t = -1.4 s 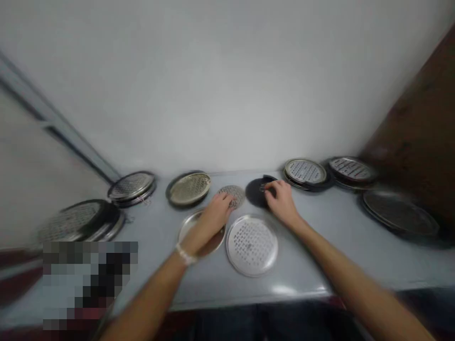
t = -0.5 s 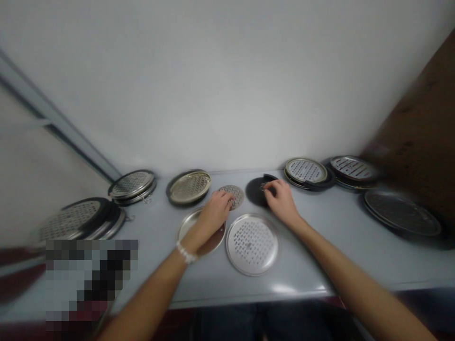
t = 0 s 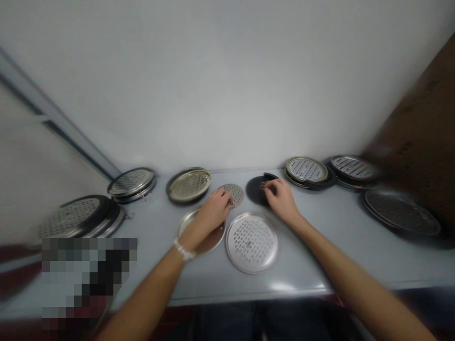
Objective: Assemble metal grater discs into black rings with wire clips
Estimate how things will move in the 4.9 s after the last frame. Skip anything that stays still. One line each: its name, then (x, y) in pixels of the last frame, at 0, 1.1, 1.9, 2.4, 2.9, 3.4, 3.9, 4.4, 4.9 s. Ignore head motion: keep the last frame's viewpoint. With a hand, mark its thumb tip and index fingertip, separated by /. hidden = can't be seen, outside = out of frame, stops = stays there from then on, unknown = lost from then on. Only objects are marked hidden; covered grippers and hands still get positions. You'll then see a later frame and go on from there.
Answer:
small perforated metal disc: (230, 196) (233, 196) (218, 217) (205, 234) (202, 229) (202, 228) (204, 229) (205, 229) (202, 244)
shallow round metal tray: (202, 231) (202, 231) (202, 231) (202, 231) (202, 231) (201, 228) (203, 229) (203, 230) (200, 244)
left hand: (232, 204)/(233, 204) (235, 203)/(236, 206) (188, 202)/(188, 205) (198, 252)/(200, 258) (200, 244)/(203, 246) (183, 233)/(183, 229) (186, 237)/(190, 227) (184, 237)/(190, 227) (179, 246)/(188, 234)
right hand: (267, 189)/(264, 189) (267, 189)/(264, 189) (266, 190)/(262, 190) (265, 190)/(261, 191) (265, 191)/(261, 190) (255, 198)/(251, 201) (244, 218)/(245, 218) (244, 218)/(242, 218) (243, 223)/(243, 219)

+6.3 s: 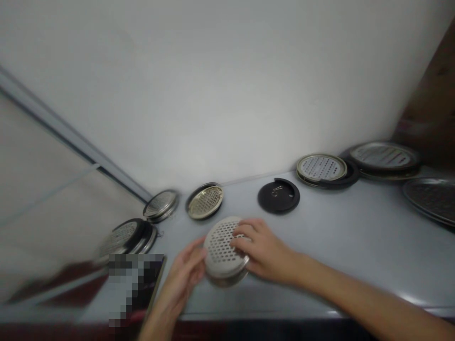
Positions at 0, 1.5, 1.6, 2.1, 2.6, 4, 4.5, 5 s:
shallow round metal tray: (226, 262) (241, 239) (253, 230) (264, 219) hidden hidden hidden hidden
silver perforated grater lid: (227, 248) (241, 234) (252, 225) (264, 213) (262, 229) (254, 223) (257, 244) (257, 244)
black round plastic holder: (279, 196) (279, 196) (279, 196) (279, 196) (279, 196) (274, 198) (276, 196) (262, 210)
left hand: (208, 248)/(208, 238) (224, 221)/(222, 218) (236, 210)/(232, 208) (251, 196)/(253, 199) (254, 199)/(258, 207) (247, 203)/(249, 212) (246, 213)/(243, 217) (256, 207)/(263, 200)
right hand: (240, 259)/(229, 250) (247, 224)/(245, 204) (262, 195)/(260, 201) (270, 189)/(272, 200) (261, 199)/(268, 209) (285, 185)/(289, 188) (294, 191)/(292, 184) (278, 194)/(274, 189)

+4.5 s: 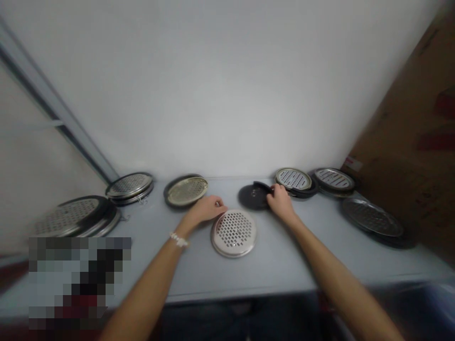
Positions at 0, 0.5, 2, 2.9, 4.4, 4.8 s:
black round plastic holder: (256, 196) (245, 204) (243, 214) (245, 208) (252, 197) (248, 194)
left hand: (227, 207)/(223, 211) (240, 202)/(247, 196) (245, 210)/(243, 210) (245, 208)/(252, 211) (244, 206)/(251, 204) (245, 200)/(244, 196)
right hand: (271, 195)/(270, 189) (259, 195)/(255, 190) (252, 203)/(247, 196) (257, 198)/(253, 194) (267, 192)/(265, 190) (253, 193)/(251, 195)

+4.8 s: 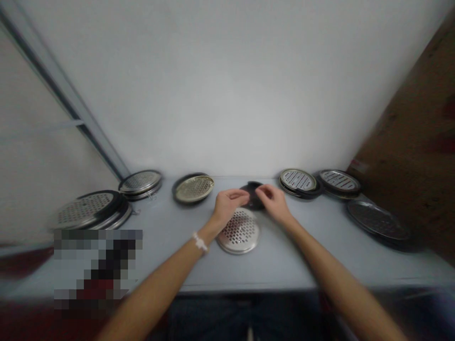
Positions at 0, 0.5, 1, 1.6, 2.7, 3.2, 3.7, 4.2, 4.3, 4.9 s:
left hand: (250, 198)/(248, 194) (247, 196)/(246, 194) (252, 198)/(253, 200) (249, 198)/(245, 199) (249, 199)/(249, 198) (248, 200)/(248, 196) (249, 199)/(251, 198) (247, 197)/(249, 198) (247, 197)/(249, 199) (249, 199)/(250, 204)
right hand: (257, 192)/(255, 193) (248, 198)/(246, 199) (247, 197)/(245, 196) (248, 195)/(249, 201) (247, 196)/(248, 201) (249, 197)/(249, 198) (248, 197)/(249, 201) (247, 195)/(247, 199) (248, 195)/(248, 197) (249, 199)/(246, 203)

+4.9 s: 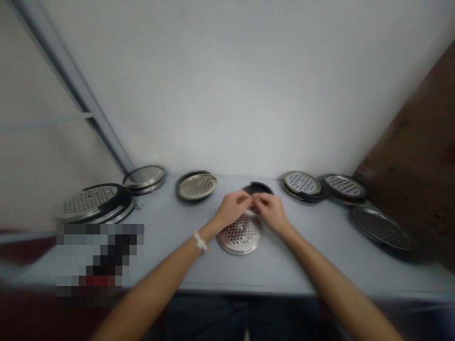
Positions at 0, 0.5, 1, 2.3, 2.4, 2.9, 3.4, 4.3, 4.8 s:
small wire clip: (253, 199) (254, 201) (254, 202) (253, 204) (253, 204) (251, 205) (252, 207) (251, 209) (251, 204)
left hand: (252, 200)/(253, 204) (252, 201)/(253, 206) (252, 203)/(254, 207) (248, 203)/(252, 208) stops

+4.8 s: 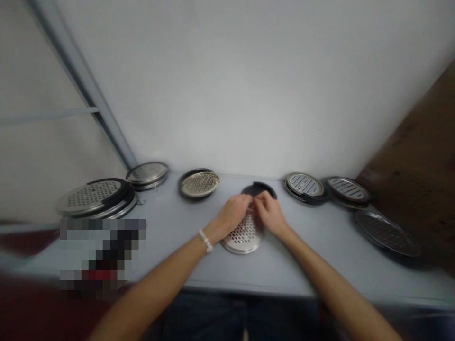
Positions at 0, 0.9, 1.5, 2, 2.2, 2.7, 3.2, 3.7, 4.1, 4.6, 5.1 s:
left hand: (247, 204)/(250, 207) (255, 197)/(255, 201) (254, 199)/(253, 202) (256, 199)/(256, 201) (255, 198)/(254, 201) (252, 199)/(251, 202) (257, 198)/(256, 199) (254, 206)/(251, 204) (255, 201)/(255, 202) (254, 205)/(252, 205) (255, 201)/(256, 203)

